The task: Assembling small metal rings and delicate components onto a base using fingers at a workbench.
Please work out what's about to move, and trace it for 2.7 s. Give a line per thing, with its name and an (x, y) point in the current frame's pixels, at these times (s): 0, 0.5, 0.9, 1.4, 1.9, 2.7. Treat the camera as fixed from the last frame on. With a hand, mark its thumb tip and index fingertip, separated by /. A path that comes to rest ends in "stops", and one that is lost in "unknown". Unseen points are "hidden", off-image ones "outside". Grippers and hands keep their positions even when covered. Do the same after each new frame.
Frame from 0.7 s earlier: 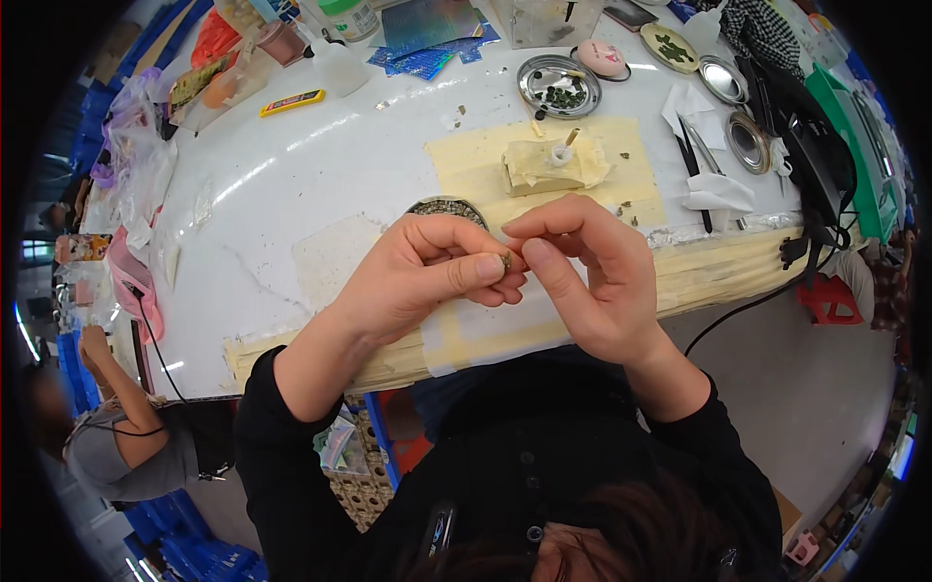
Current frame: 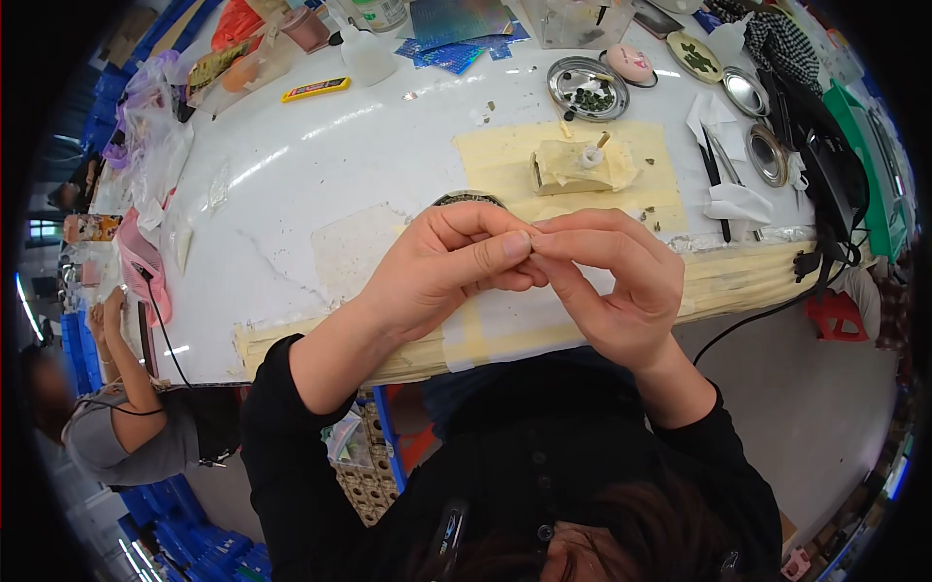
left hand: (506, 234)/(531, 240) (522, 253)/(534, 251) (519, 261)/(525, 245) stops

